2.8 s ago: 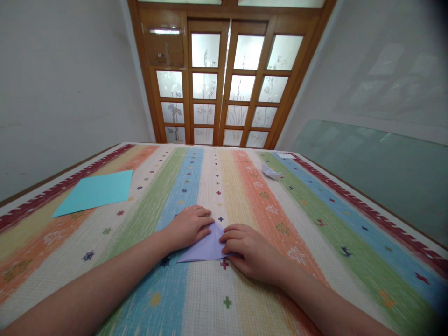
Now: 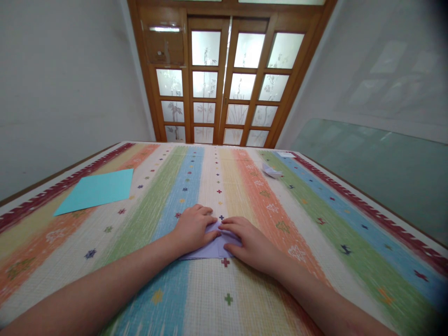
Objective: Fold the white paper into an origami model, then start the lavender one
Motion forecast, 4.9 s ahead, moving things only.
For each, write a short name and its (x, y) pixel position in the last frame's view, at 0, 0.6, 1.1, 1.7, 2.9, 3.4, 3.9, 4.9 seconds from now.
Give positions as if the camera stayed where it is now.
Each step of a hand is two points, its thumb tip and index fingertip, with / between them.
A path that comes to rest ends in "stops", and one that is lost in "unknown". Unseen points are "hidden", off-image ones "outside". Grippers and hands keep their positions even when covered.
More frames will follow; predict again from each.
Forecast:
lavender origami paper: (214, 245) (215, 243) (216, 243) (220, 242) (221, 242) (213, 244) (213, 245) (214, 226)
left hand: (219, 233)/(219, 223) (220, 233)/(220, 223) (221, 235)/(219, 222) (221, 236)/(218, 223) (220, 233)/(216, 217) (217, 230)/(218, 219) (213, 227)/(213, 220) (204, 205)/(205, 204)
right hand: (227, 245)/(219, 229) (224, 247)/(219, 221) (225, 248)/(218, 221) (238, 251)/(229, 238) (231, 232)/(228, 221) (224, 250)/(220, 222) (230, 236)/(226, 227) (246, 206)/(250, 223)

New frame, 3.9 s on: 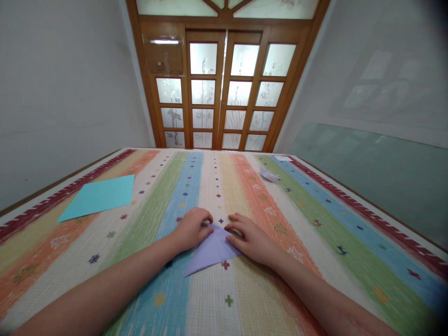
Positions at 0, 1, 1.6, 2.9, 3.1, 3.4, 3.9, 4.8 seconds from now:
lavender origami paper: (214, 248) (214, 229) (214, 221) (219, 224) (217, 226) (216, 224) (226, 217) (217, 226)
left hand: (213, 230)/(213, 224) (204, 210)/(205, 208) (200, 203)/(200, 198) (204, 226)/(213, 220) (205, 234)/(216, 221) (203, 228)/(214, 217) (208, 234)/(215, 216) (208, 227)/(212, 219)
right hand: (229, 239)/(226, 231) (244, 209)/(248, 225) (246, 203)/(246, 219) (226, 225)/(223, 228) (226, 227)/(223, 229) (226, 228)/(222, 229) (227, 225)/(221, 223) (229, 226)/(222, 226)

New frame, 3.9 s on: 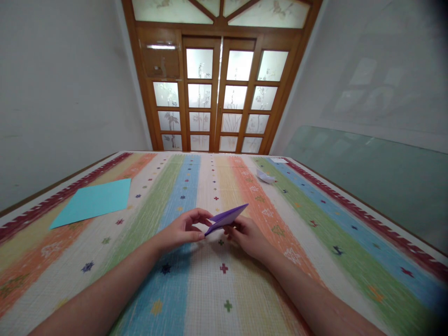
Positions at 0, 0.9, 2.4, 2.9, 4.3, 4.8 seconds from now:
lavender origami paper: (224, 219) (214, 229) (214, 215) (213, 221) (217, 231) (219, 232)
left hand: (206, 237)/(213, 219) (206, 230)/(210, 222) (200, 216)/(206, 210) (203, 217)/(205, 211) (207, 219)/(211, 214) (202, 216)/(196, 194)
right hand: (225, 227)/(219, 226) (227, 229)/(220, 229) (225, 220)/(225, 222) (227, 220)/(226, 223) (227, 219)/(222, 215) (227, 218)/(221, 215)

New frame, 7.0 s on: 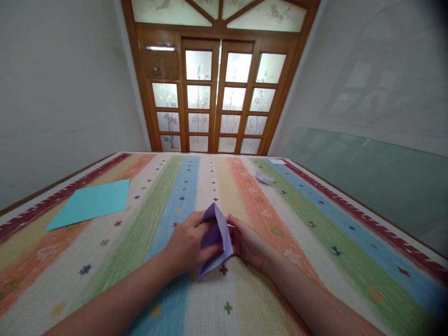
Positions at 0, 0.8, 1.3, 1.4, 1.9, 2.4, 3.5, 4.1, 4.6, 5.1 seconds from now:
lavender origami paper: (216, 241) (221, 242) (220, 253) (218, 253) (220, 231) (225, 232) (214, 246) (216, 238) (217, 265) (225, 252)
left hand: (217, 246)/(220, 222) (203, 238)/(211, 239) (214, 231)/(215, 232) (214, 232)/(213, 236) (210, 222)/(208, 232) (213, 232)/(217, 227) (210, 221)/(212, 228) (207, 218)/(207, 226) (216, 233)/(212, 245) (213, 231)/(207, 242)
right hand: (227, 216)/(218, 227) (228, 221)/(224, 216) (222, 229)/(221, 217) (221, 230)/(220, 218) (229, 219)/(227, 219) (230, 218)/(229, 217) (224, 223)/(222, 230) (228, 218)/(225, 225) (223, 223)/(220, 233) (228, 219)/(231, 227)

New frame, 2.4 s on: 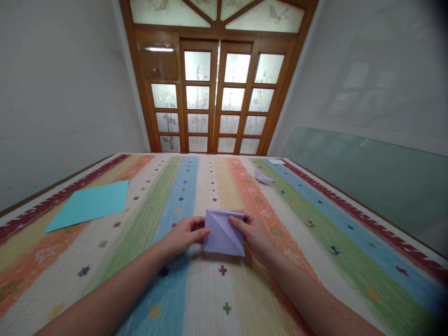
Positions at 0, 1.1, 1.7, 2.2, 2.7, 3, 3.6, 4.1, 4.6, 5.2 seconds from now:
lavender origami paper: (223, 232) (213, 246) (215, 238) (216, 265) (224, 252) (228, 240) (212, 257) (207, 247) (204, 242) (213, 247)
left hand: (211, 232)/(215, 228) (209, 221)/(210, 229) (206, 218)/(206, 226) (215, 233)/(210, 245) (212, 231)/(205, 243) (199, 216)/(195, 224) (211, 229)/(205, 238) (206, 220)/(203, 229) (202, 217)/(200, 227) (208, 227)/(207, 227)
right hand: (228, 218)/(227, 217) (222, 224)/(221, 230) (227, 218)/(224, 225) (221, 224)/(219, 233) (226, 219)/(230, 227) (234, 212)/(235, 220) (218, 235)/(220, 241) (222, 231)/(226, 236) (227, 226)/(230, 231) (222, 230)/(223, 223)

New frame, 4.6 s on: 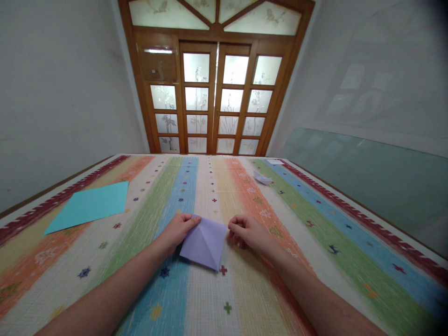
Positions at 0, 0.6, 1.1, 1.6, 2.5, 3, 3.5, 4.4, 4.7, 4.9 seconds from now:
lavender origami paper: (204, 243) (213, 247) (216, 251) (215, 246) (223, 252) stops
left hand: (203, 217)/(200, 227) (209, 227)/(207, 228) (209, 230)/(213, 224) (207, 226)/(210, 221) (211, 243)/(216, 224) (213, 247)/(221, 240) (211, 246)/(217, 237) (212, 245)/(221, 237) stops
right hand: (228, 226)/(230, 231) (222, 230)/(223, 223) (222, 230)/(220, 218) (226, 227)/(220, 214) (227, 230)/(227, 230) (226, 243)/(218, 243) (225, 242)/(215, 242) (222, 242)/(215, 243) (228, 242)/(223, 236) (232, 242)/(225, 241)

